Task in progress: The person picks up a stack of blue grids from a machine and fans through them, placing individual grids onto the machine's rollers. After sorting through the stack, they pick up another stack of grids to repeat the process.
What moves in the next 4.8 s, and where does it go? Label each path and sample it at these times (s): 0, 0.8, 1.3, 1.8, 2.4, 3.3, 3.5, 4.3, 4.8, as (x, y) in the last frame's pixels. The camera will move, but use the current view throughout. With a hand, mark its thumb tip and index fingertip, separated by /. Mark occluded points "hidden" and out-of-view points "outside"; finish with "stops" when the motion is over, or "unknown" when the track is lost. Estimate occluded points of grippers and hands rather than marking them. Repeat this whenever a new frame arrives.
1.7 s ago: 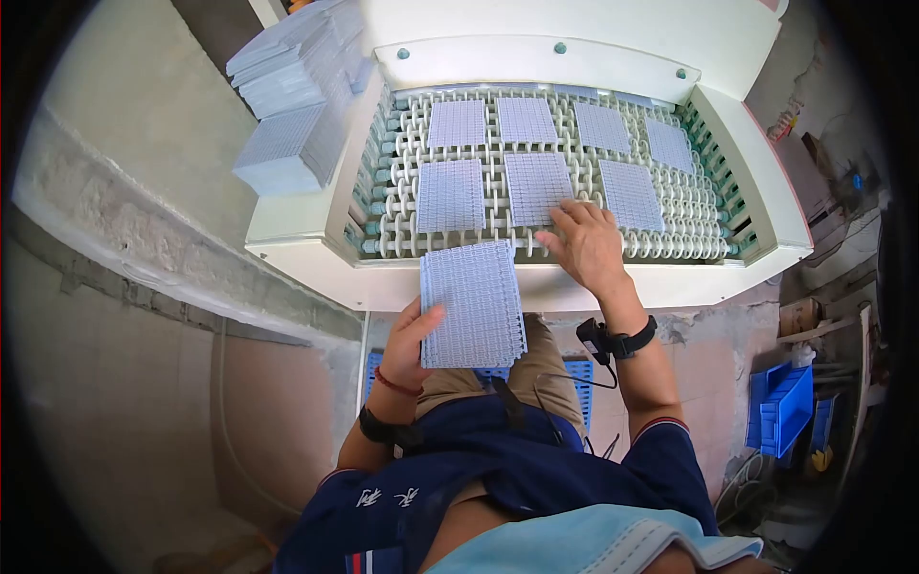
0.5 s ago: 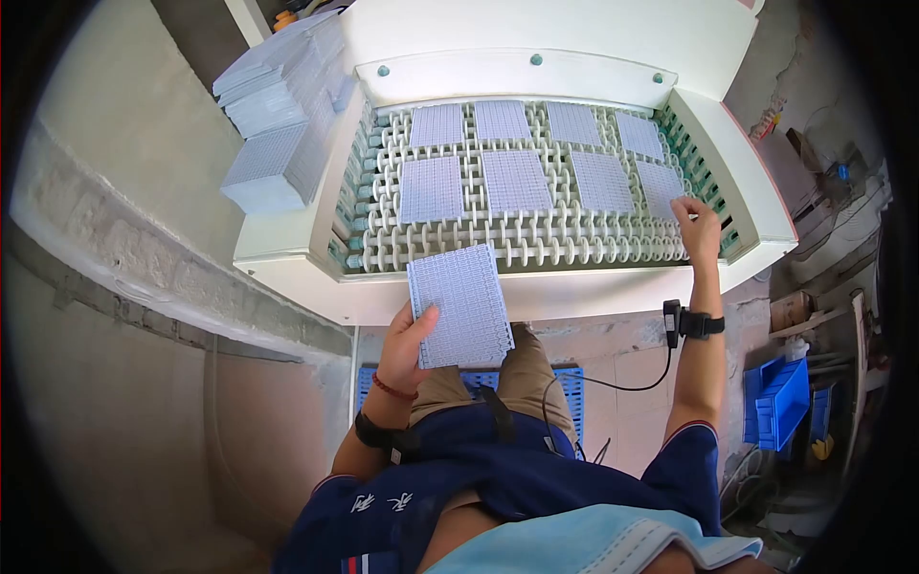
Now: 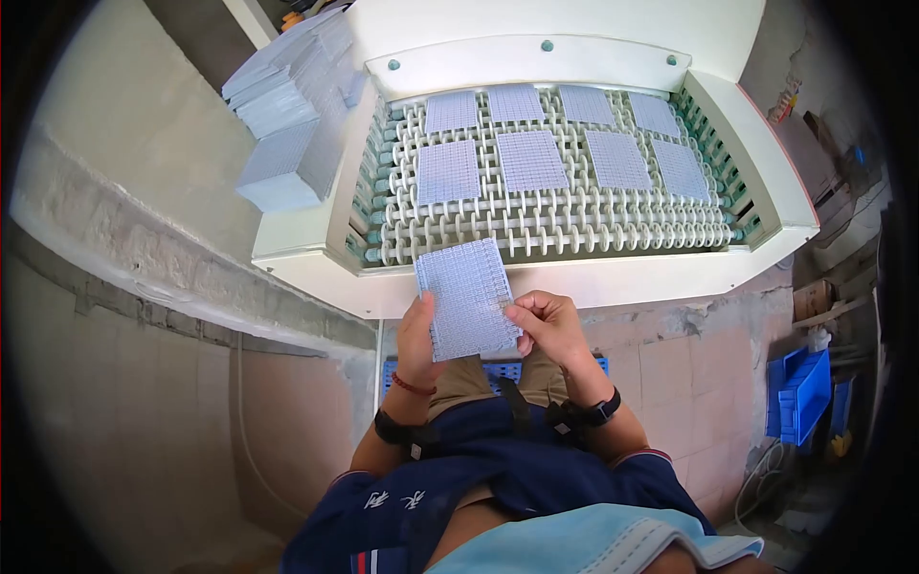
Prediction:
stack of blue grids: (467, 298) (445, 305) (429, 307) (433, 288) (428, 297) (449, 297) (475, 296) (463, 300) (466, 305)
blue grid: hidden (490, 271) (472, 232) (435, 196) stops
blue grid: hidden hidden hidden hidden (534, 206) (612, 177) stops
blue grid: hidden hidden hidden hidden hidden (712, 192) (596, 244) (472, 297) (471, 303)
left hand: (430, 296)/(450, 280) (404, 307)/(434, 288) (392, 323)/(405, 292) (409, 308)/(414, 280) (412, 310)/(414, 286) (417, 308)/(427, 284) (439, 308)/(451, 280) (434, 312)/(444, 287) (437, 316)/(446, 291)
right hand: (508, 312)/(510, 320) (550, 292)/(544, 299) (525, 248)/(524, 252) (481, 290)/(486, 295) (607, 204)/(613, 220) (736, 217)/(732, 227) (641, 257)/(636, 263) (523, 311)/(520, 321) (524, 314)/(521, 323)

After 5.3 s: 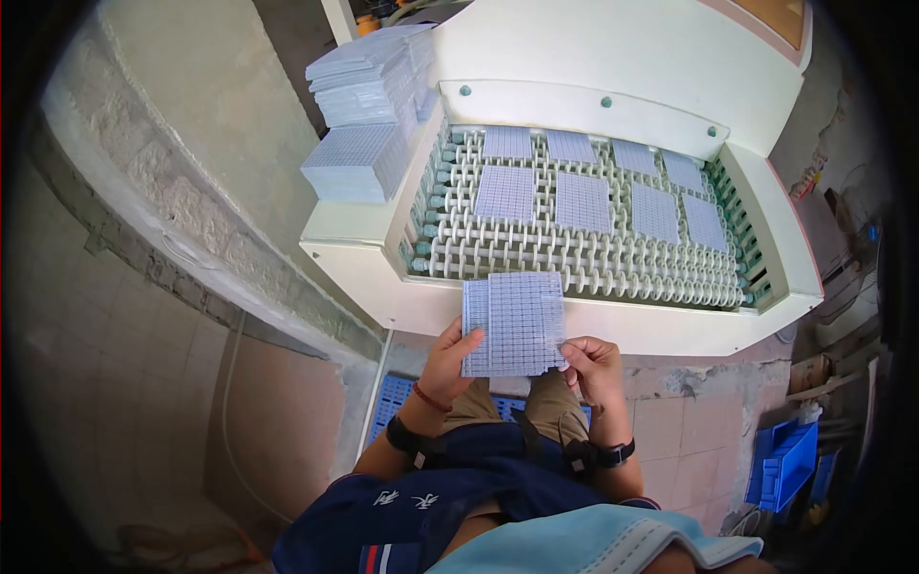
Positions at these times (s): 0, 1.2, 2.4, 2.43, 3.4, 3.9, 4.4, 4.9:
stack of blue grids: (503, 327) (494, 310) (497, 315) stops
blue grid: (526, 323) (499, 187) stops
blue grid: hidden hidden (716, 257) (716, 256) (694, 226) stops
right hand: (566, 345)/(562, 352) (538, 331)/(537, 335) (736, 279)/(743, 278) (736, 278)/(743, 277) (540, 335)/(539, 340) (540, 335)/(540, 340) (542, 341)/(544, 343) (536, 339)/(539, 349)

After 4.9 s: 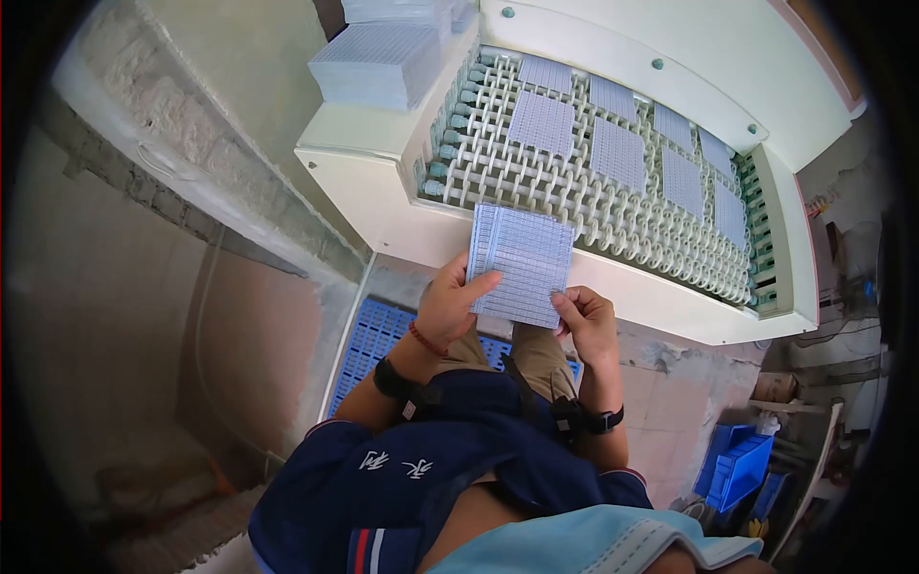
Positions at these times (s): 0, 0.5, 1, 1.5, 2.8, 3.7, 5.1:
stack of blue grids: (518, 264) (500, 257) (519, 273) (512, 263) hidden (525, 263) (514, 264)
blue grid: hidden (586, 254) (552, 178) (547, 110) stops
blue grid: hidden hidden hidden (618, 199) (631, 155) stops
blue grid: hidden hidden hidden hidden (741, 241) (735, 190) (735, 190)
left hand: (495, 275)/(504, 252) (481, 263)/(495, 245) (489, 281)/(505, 256) (487, 270)/(502, 246) unknown
right hand: (556, 294)/(556, 305) (612, 287)/(606, 295) (589, 206)/(583, 218) (656, 215)/(654, 225) (758, 266)/(756, 268) (565, 298)/(562, 304) (580, 249)/(571, 250)

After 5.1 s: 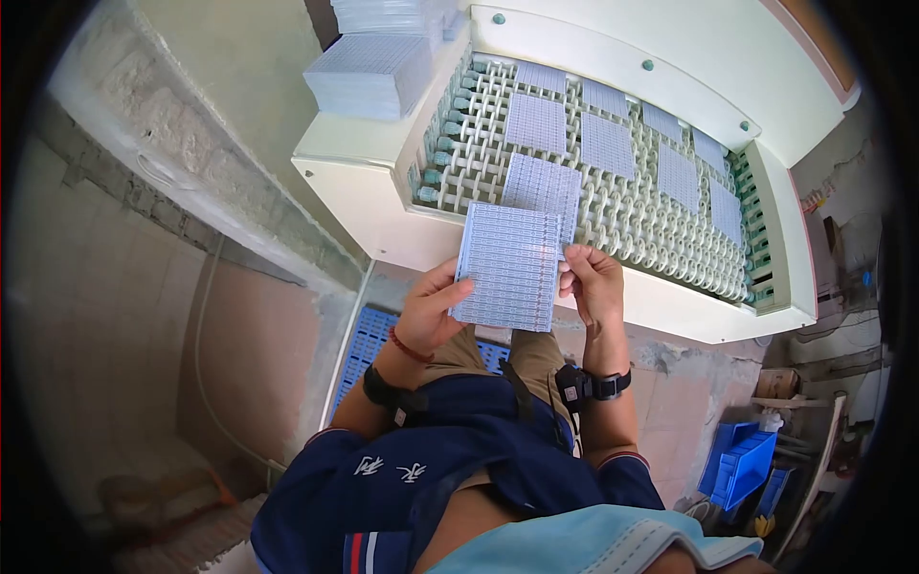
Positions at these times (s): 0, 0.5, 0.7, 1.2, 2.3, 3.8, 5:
blue grid: (543, 192) (528, 184) (528, 184) (528, 184) (526, 161) (550, 90) (550, 90)
blue grid: hidden hidden (590, 219) (630, 133) stops
blue grid: hidden hidden hidden (684, 238) (685, 144) stops
blue grid: hidden hidden hidden hidden hidden (570, 262) (594, 270)
left hand: (467, 282)/(489, 256) (486, 274)/(500, 250) (475, 271)/(488, 248) (482, 271)/(495, 252) (473, 273)/(488, 256) (386, 85)/(353, 57) (335, 75)/(354, 85)
right hand: (573, 251)/(565, 252) (561, 284)/(558, 287) (619, 255)/(614, 261) (710, 262)/(709, 268) (532, 203)/(535, 177) (592, 297)/(584, 307) (599, 303)/(591, 312)

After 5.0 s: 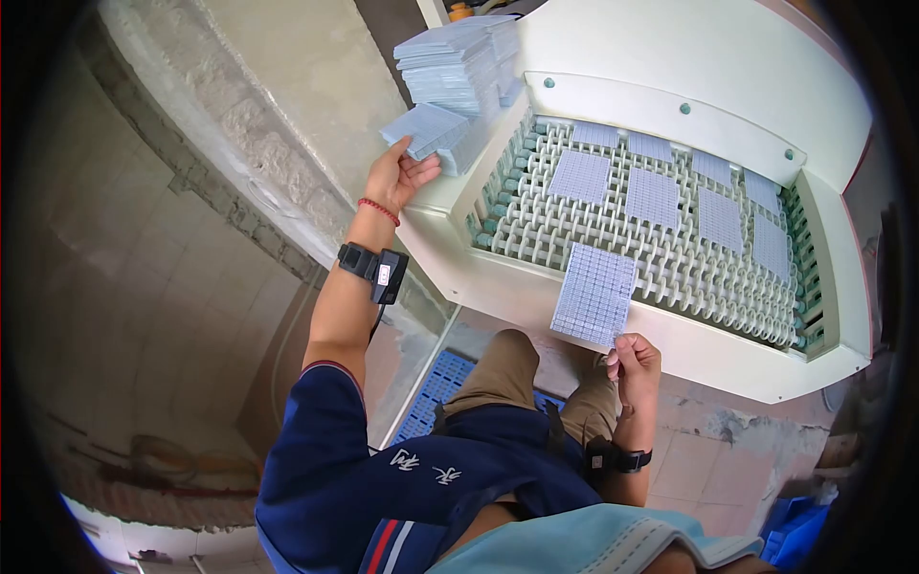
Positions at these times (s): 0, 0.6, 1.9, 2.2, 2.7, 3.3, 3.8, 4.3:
stack of blue grids: (427, 129) (433, 216) (561, 305) (543, 309) (554, 313) stops
blue grid: (595, 294) (548, 243) (544, 191) stops
blue grid: hidden hidden (547, 283) (625, 225) (638, 209) stops
blue grid: hidden hidden hidden hidden (713, 254) (706, 227) stops
left hand: (404, 139)/(420, 147) (382, 239)/(412, 238) (529, 311)/(544, 293) (509, 307)/(527, 292) (522, 311)/(538, 298) (524, 312)/(544, 298) (529, 320)/(544, 303) (521, 317)/(536, 302)
right hand: (621, 338)/(615, 347) (581, 282)/(576, 292) (598, 324)/(598, 331) (663, 264)/(663, 274) (736, 285)/(740, 292) (776, 291)/(772, 294) (718, 295)/(722, 295) (584, 336)/(584, 342)

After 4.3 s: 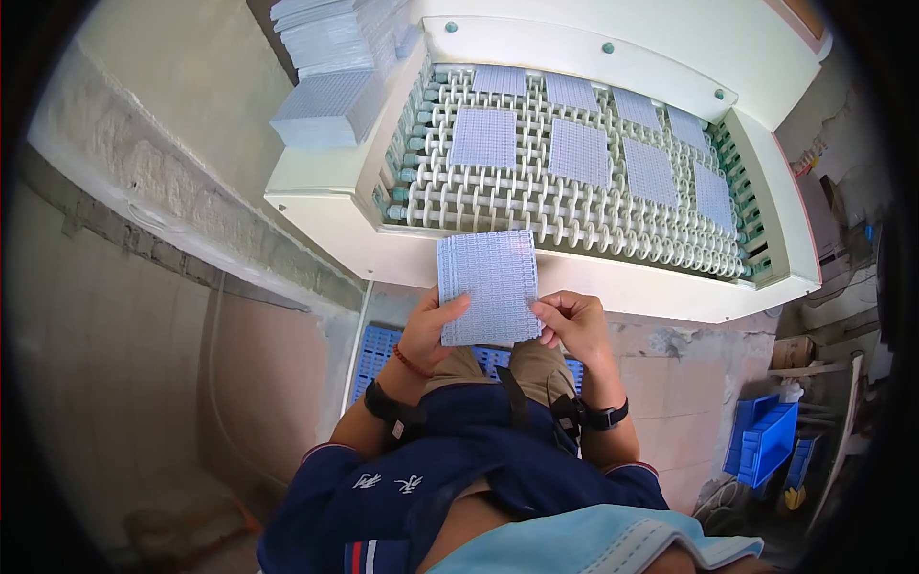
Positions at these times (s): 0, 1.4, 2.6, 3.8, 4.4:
stack of blue grids: (488, 287) (455, 277) hidden (443, 286) (448, 276)
blue grid: hidden (482, 182) (482, 182) (473, 152) (475, 130)
blue grid: hidden (521, 240) (581, 174) (581, 174) (564, 157)
blue grid: hidden hidden (612, 229) (661, 192) (661, 192)
left hand: (463, 299)/(474, 277) (443, 290)/(455, 267) unknown
right hand: (536, 306)/(536, 311) (563, 265)/(559, 274) (647, 262)/(642, 265) (475, 209)/(486, 182) (562, 192)/(583, 177)

